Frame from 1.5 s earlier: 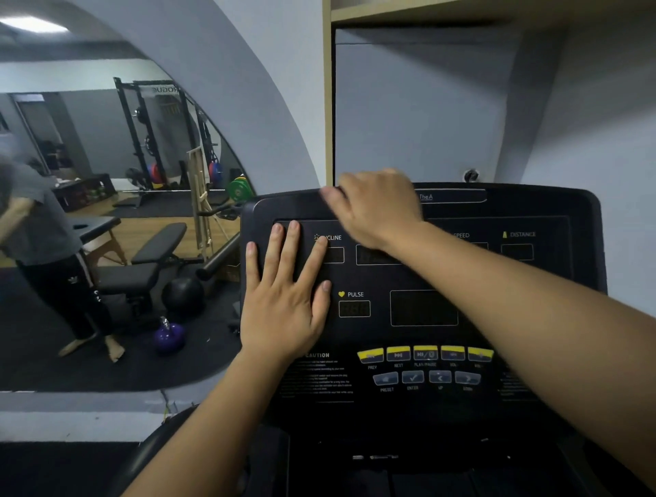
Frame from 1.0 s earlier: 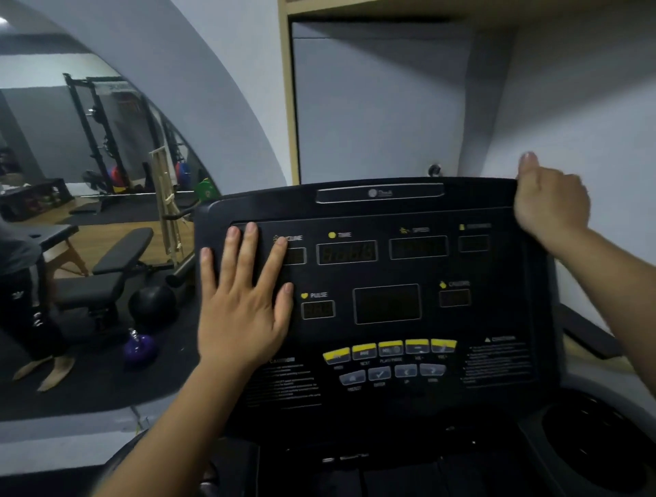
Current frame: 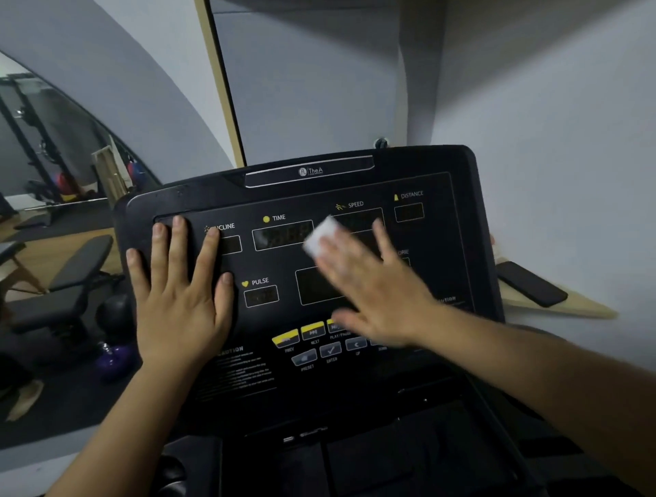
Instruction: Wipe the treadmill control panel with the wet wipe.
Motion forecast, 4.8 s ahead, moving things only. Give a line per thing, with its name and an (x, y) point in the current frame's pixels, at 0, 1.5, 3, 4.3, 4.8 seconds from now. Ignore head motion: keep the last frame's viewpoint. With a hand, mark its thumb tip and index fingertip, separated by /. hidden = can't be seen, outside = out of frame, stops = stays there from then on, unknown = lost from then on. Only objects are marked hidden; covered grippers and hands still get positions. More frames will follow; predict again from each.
white wet wipe: (323, 238) (340, 207) (314, 334) (464, 308) (418, 313)
right hand: (334, 320)/(322, 262) (318, 206)/(346, 149) (312, 345)/(315, 288) (462, 342)/(448, 303) (436, 344)/(425, 304)

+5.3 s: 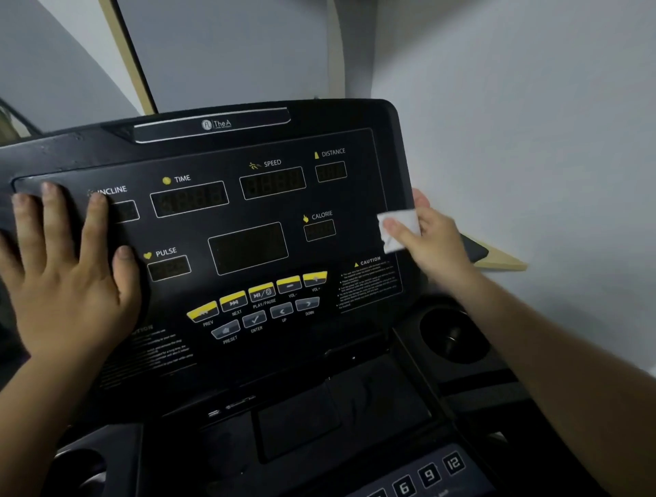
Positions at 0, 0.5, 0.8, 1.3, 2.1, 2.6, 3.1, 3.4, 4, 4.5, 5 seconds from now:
white wet wipe: (400, 227) (387, 162) (400, 223) (350, 95) (387, 163) (402, 214) (403, 291) (388, 292) (388, 299) (331, 324) (351, 322)
left hand: (120, 247)/(89, 192) (120, 246)/(87, 191) (123, 248)/(93, 196) (119, 248)/(86, 195) (117, 247)/(85, 194) (120, 242)/(88, 187) (332, 330)/(329, 303) (388, 363)/(383, 354) (386, 361)/(369, 315) (344, 363)/(317, 351) (379, 374)/(357, 328)
right hand: (385, 221)/(392, 219) (369, 161)/(371, 174) (385, 207)/(386, 219) (327, 76)/(346, 96) (366, 170)/(366, 174) (382, 204)/(385, 213) (368, 291)/(413, 257) (355, 290)/(426, 246) (422, 289)/(435, 252) (342, 323)/(347, 322) (369, 314)/(379, 316)

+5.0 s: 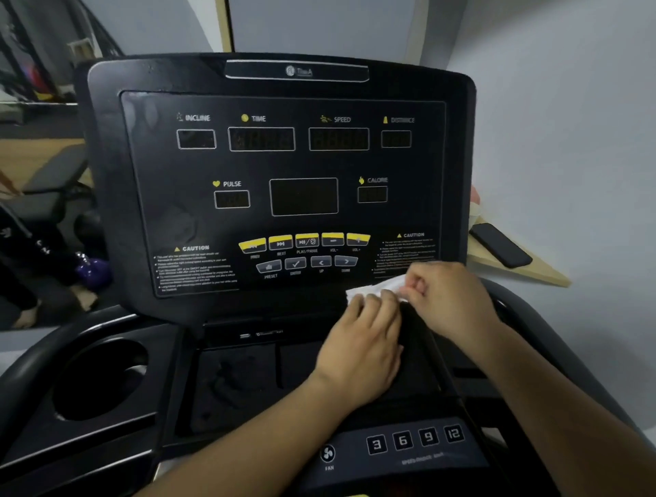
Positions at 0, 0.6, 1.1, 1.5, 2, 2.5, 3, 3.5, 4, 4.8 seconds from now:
white wet wipe: (379, 290) (282, 304) (189, 316) (143, 325) (178, 325) (103, 283) (94, 234) (113, 243) (196, 340) (192, 381)
left hand: (397, 343)/(384, 298) (233, 335)/(224, 334) (148, 333)/(163, 326) (124, 354)/(142, 341) (174, 341)/(185, 343) (123, 301)/(135, 288) (55, 223)/(122, 219) (111, 243)/(145, 248) (183, 341)/(183, 344) (201, 417)/(220, 385)
right hand: (399, 287)/(408, 291) (234, 318)/(231, 312) (192, 324)/(190, 321) (179, 338)/(170, 335) (197, 345)/(194, 342) (128, 304)/(128, 299) (96, 220)/(92, 217) (130, 264)/(135, 249) (225, 341)/(216, 339) (226, 388)/(200, 375)

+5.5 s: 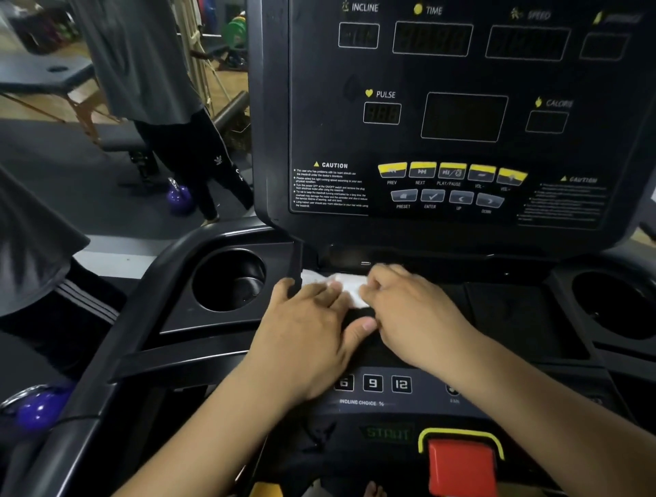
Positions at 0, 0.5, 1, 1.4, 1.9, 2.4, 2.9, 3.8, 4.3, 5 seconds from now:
white wet wipe: (343, 288) (348, 320) (362, 303) (364, 289) (364, 316) (385, 312) (386, 318) (519, 308) (528, 307) (518, 295)
left hand: (374, 327)/(348, 306) (381, 367)/(341, 336) (399, 379)/(353, 326) (398, 362)/(372, 298) (404, 378)/(375, 334) (455, 380)/(414, 342) (418, 377)/(395, 353) (570, 370)/(522, 313) (602, 376)/(531, 321) (565, 363)/(508, 308)
right hand: (375, 307)/(360, 297) (370, 350)/(371, 345) (376, 353)/(382, 345) (367, 323)/(370, 323) (362, 357)/(355, 316) (404, 363)/(389, 329) (381, 348)/(388, 347) (528, 329)/(516, 311) (560, 327)/(520, 319) (541, 321)/(509, 303)

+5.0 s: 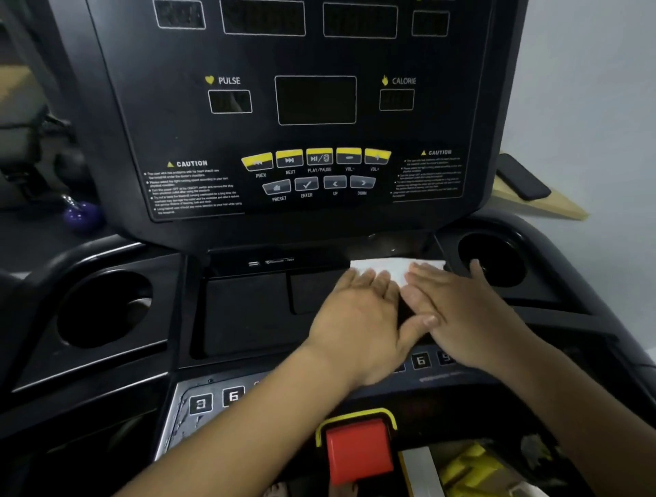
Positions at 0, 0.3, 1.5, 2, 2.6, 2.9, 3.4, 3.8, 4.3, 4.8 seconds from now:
white wet wipe: (397, 271) (362, 285) (332, 283) (301, 291) (285, 298) (294, 291) (304, 295) (319, 289) (323, 284) (324, 282)
left hand: (434, 329)/(396, 284) (376, 334)/(359, 296) (320, 316)/(309, 258) (269, 259)/(271, 272) (260, 257)/(247, 267) (259, 260)/(246, 264) (271, 293)/(255, 239) (275, 296)/(296, 294) (323, 300)/(301, 291) (271, 329)/(283, 323)
right hand: (408, 295)/(397, 279) (360, 303)/(358, 291) (343, 284)/(333, 270) (325, 292)/(323, 272) (320, 297)/(312, 304) (324, 292)/(324, 278) (335, 299)/(323, 272) (347, 284)/(355, 275) (339, 291)/(334, 265) (353, 281)/(339, 274)

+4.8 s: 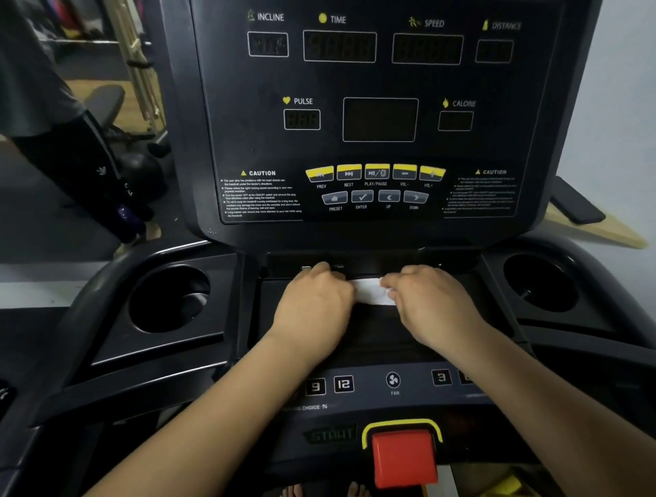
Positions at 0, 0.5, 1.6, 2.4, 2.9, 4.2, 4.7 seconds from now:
white wet wipe: (370, 291) (344, 289) (392, 294) (325, 296) (388, 282) (386, 300) (333, 300)
left hand: (318, 331)/(330, 327) (313, 280)/(316, 282) (354, 286)/(354, 284) (292, 302)/(314, 296) (372, 281)/(396, 265) (353, 313)/(377, 297) (314, 303)/(320, 309)
right hand: (397, 292)/(383, 284) (369, 290)/(360, 288) (404, 290)/(397, 290) (344, 289)/(347, 294) (410, 275)/(402, 276) (401, 297)/(414, 290) (347, 304)/(355, 311)

